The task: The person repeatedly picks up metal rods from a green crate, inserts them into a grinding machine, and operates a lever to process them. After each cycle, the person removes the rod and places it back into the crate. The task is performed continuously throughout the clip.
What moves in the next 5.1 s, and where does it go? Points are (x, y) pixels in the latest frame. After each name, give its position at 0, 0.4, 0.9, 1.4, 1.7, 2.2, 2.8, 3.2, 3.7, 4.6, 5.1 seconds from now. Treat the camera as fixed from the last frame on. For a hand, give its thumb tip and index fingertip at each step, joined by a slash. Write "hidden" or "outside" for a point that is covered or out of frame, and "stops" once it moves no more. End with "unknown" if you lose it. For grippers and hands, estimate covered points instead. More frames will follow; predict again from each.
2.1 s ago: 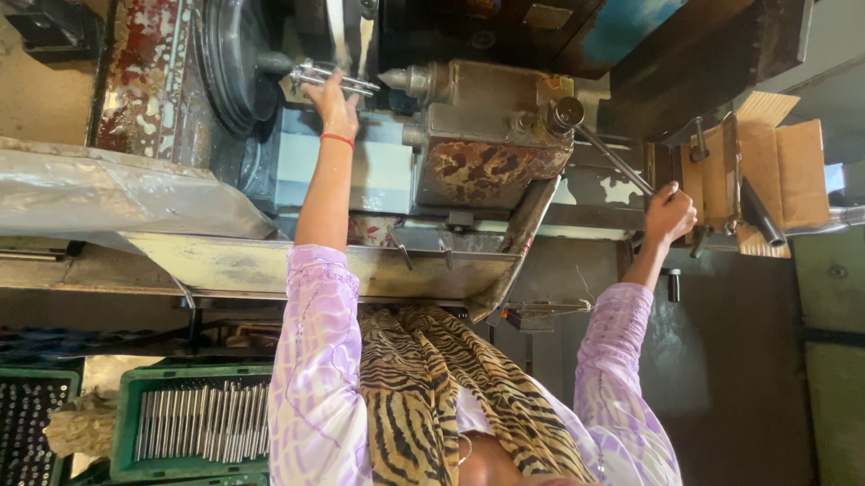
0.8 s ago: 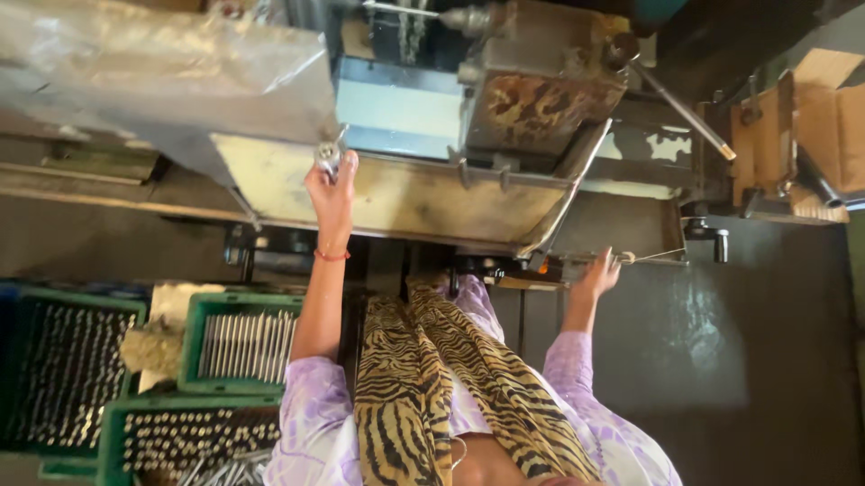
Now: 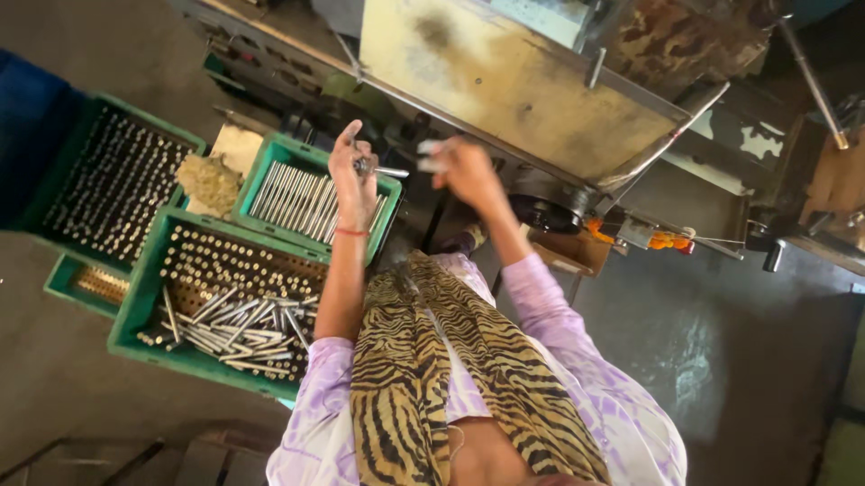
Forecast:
steel rod: (362, 167) (353, 185) (328, 194) (345, 197) (343, 171) (342, 189) (300, 207) (333, 178) (326, 214) hidden hidden
steel rod: hidden hidden hidden hidden hidden hidden hidden hidden hidden (265, 260) (392, 202)
ring-shaped metal drive clamp: (368, 166) (361, 180) (350, 189) (317, 174) (344, 167) (343, 187) (302, 204) (333, 168) (452, 149) (454, 197) (401, 188)
left hand: (354, 141)/(357, 122) (352, 164)/(353, 148) (320, 165)/(320, 151) (327, 154)/(333, 155) (368, 155)/(356, 169) (361, 172)/(353, 195) (313, 173)/(312, 203) (347, 178)/(342, 177) (338, 220)/(341, 206) (274, 245)/(264, 251) (400, 203)/(394, 177)
right hand: (443, 159)/(436, 152) (377, 176)/(384, 185) (395, 179)/(399, 184) (634, 48)/(650, 60) (588, 71)/(589, 69) (387, 173)/(384, 184) (332, 195)/(329, 184) (360, 170)/(359, 162) (480, 165)/(480, 159) (471, 211)/(475, 203) (434, 196)/(428, 187)

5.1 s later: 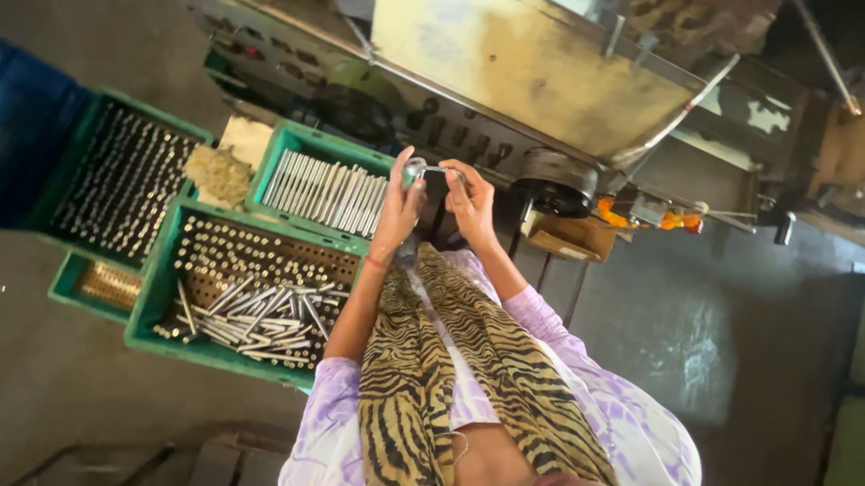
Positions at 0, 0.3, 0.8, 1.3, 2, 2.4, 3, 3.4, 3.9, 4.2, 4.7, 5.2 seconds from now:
long steel tailstock lever: (830, 57) (830, 57) (830, 57) (830, 57) (830, 57) (830, 57) (822, 20) (812, 44) (801, 51) (812, 41) (814, 34) (819, 30)
steel rod: (409, 182) (427, 175) (433, 160) (459, 175) (481, 175) (506, 136) outside outside outside outside outside outside
ring-shaped metal drive clamp: (418, 167) (432, 167) (438, 156) (466, 170) (495, 157) (516, 126) outside outside outside outside outside outside
left hand: (418, 183)/(411, 157) (445, 171)/(433, 156) (463, 161)/(454, 157) (491, 179)/(483, 169) (515, 168)/(510, 158) (537, 135)/(530, 132) outside outside outside outside outside outside
right hand: (452, 174)/(445, 166) (472, 176)/(462, 171) (485, 170)/(477, 178) (500, 193)/(503, 182) (536, 206)/(532, 203) (554, 165)/(542, 171) (848, 28)/(841, 55) (853, 60)/(831, 93) (846, 78)/(822, 110) (860, 68)/(834, 100) stops

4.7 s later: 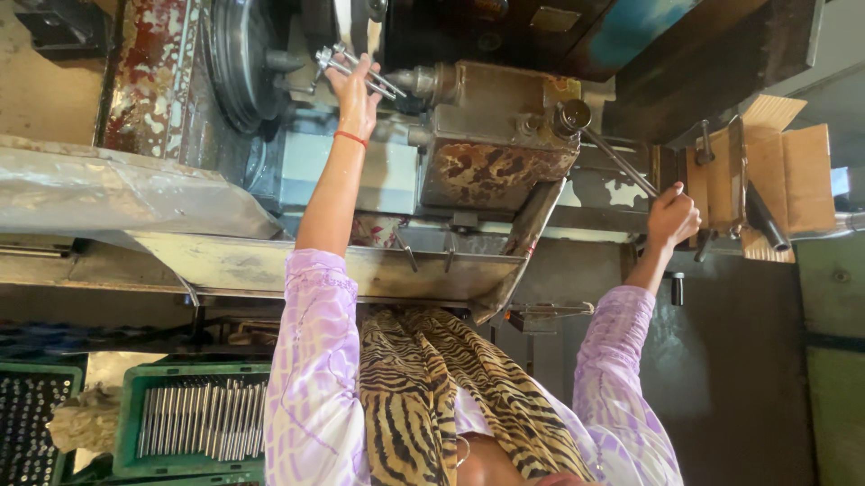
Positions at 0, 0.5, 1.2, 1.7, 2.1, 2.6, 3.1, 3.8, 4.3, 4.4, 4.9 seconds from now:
long steel tailstock lever: (620, 161) (622, 162) (627, 167) (631, 183) stops
steel rod: (370, 76) (346, 77) (333, 81) (323, 148) (268, 298) (210, 404) (188, 479) (228, 426) hidden hidden hidden
ring-shaped metal drive clamp: (324, 61) (310, 82) (310, 66) stops
ring-shaped metal drive clamp: (339, 53) (326, 68) (295, 79) (322, 132) (272, 287) (214, 396) (204, 446) (197, 393) (313, 372) (321, 374) (314, 387)
left hand: (368, 42)/(339, 36) (358, 57)/(327, 53) (336, 46)/(304, 49) (351, 135)/(339, 149) (290, 284)/(271, 297) (230, 366)/(234, 394) (211, 434)/(203, 455) (238, 398)/(233, 405) (228, 452)/(228, 442) (211, 481)/(211, 474) outside/(208, 485)
right hand: (685, 167)/(672, 193) (683, 166)/(671, 194) (685, 183)/(675, 195) (545, 306)/(538, 314) (547, 313)/(536, 316) (244, 392)/(251, 400) (217, 407)/(224, 415) (237, 387)/(236, 377) (343, 371)/(345, 358) (348, 373)/(350, 361) (340, 388)/(342, 373)

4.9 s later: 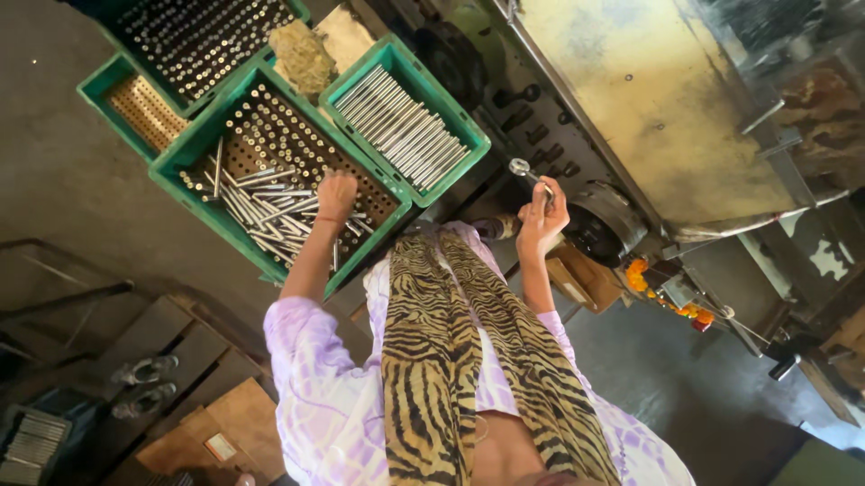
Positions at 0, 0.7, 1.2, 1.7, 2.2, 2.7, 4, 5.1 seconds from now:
steel rod: (328, 175) (479, 170) (506, 179) (516, 170) (541, 171) (528, 201) (556, 73) (741, 9)
ring-shaped metal drive clamp: (520, 167) (504, 142) (509, 176) (521, 167) (547, 167) (560, 173) (560, 71) hidden
left hand: (354, 175)/(353, 175) (496, 161)/(500, 134) (517, 192)/(516, 172) (543, 183)/(535, 172) (564, 190)/(559, 179) (571, 184)/(569, 176) (565, 91)/(566, 68) outside
right hand: (540, 185)/(541, 179) (531, 168)/(527, 159) (541, 174)/(521, 191) (536, 193)/(546, 193) (563, 203)/(565, 200) (570, 234)/(568, 226) (808, 217)/(804, 221) outside

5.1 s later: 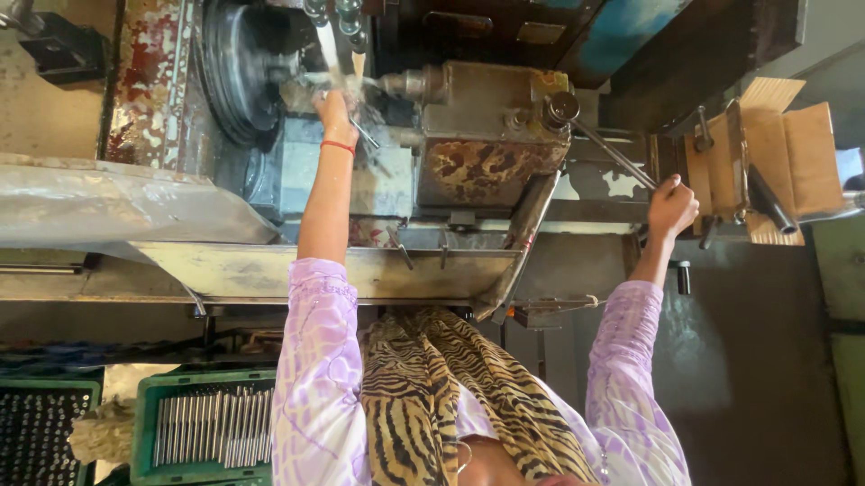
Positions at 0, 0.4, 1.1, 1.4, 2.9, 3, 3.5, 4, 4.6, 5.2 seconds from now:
long steel tailstock lever: (616, 155) (616, 154) (616, 155) (617, 155) (616, 153) (616, 153) (616, 158) (616, 161) (615, 160) (625, 170)
steel rod: (342, 80) (342, 80) (342, 80) (342, 80) (353, 89) (346, 92) (331, 91) (329, 87) (326, 88) (315, 150)
steel rod: (359, 130) (360, 128) (358, 126) (357, 124) (361, 84) (355, 86) (339, 81) (341, 78) (340, 79) (336, 87)
ring-shaped metal drive clamp: (300, 73) (300, 73) (300, 73) (300, 73) (314, 76) (308, 82) (294, 88) (291, 87) (291, 86) (312, 132)
ring-shaped metal drive clamp: hidden hidden hidden hidden (326, 70) (320, 73) (302, 76) (302, 75) (302, 74) (297, 82)
left hand: (343, 73)/(329, 64) (343, 68)/(338, 70) (340, 78)/(335, 71) (339, 72)/(325, 65) (355, 61)/(326, 46) (347, 68)/(321, 57) (329, 62)/(295, 57) (327, 55)/(288, 52) (325, 50)/(290, 48) (340, 138)/(340, 146)
right hand: (679, 160)/(669, 183) (681, 159)/(670, 183) (680, 161)/(670, 181) (680, 159)/(672, 178) (684, 157)/(674, 181) (685, 158)/(674, 183) (673, 169)/(666, 189) (663, 184)/(666, 202) (651, 175)/(666, 185) (557, 304)/(552, 314)

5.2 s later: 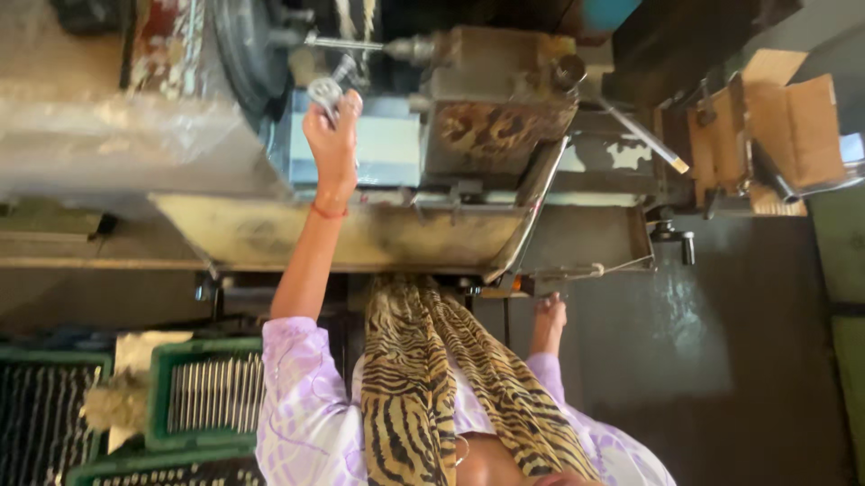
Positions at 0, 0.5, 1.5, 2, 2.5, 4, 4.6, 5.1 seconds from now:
steel rod: (328, 105) (272, 283) (196, 397) (229, 398) (240, 367) (237, 411) (229, 397) hidden
ring-shaped metal drive clamp: (326, 89) (273, 280) (191, 399) (205, 386) (211, 354) (203, 398) (303, 351) (355, 361)
left hand: (352, 97)/(352, 106) (291, 270)/(279, 281) (189, 374)/(210, 387) (210, 364)/(221, 378) (214, 335)/(223, 353) (207, 386)/(226, 389) (231, 399)/(232, 387) (188, 464)/(187, 458)
right hand: (563, 274)/(557, 284) (432, 275)/(428, 269) (210, 389)/(210, 373) (377, 300)/(380, 306) (540, 274)/(533, 283) (219, 388)/(217, 377) (335, 348)/(336, 336) (382, 361)/(384, 349)

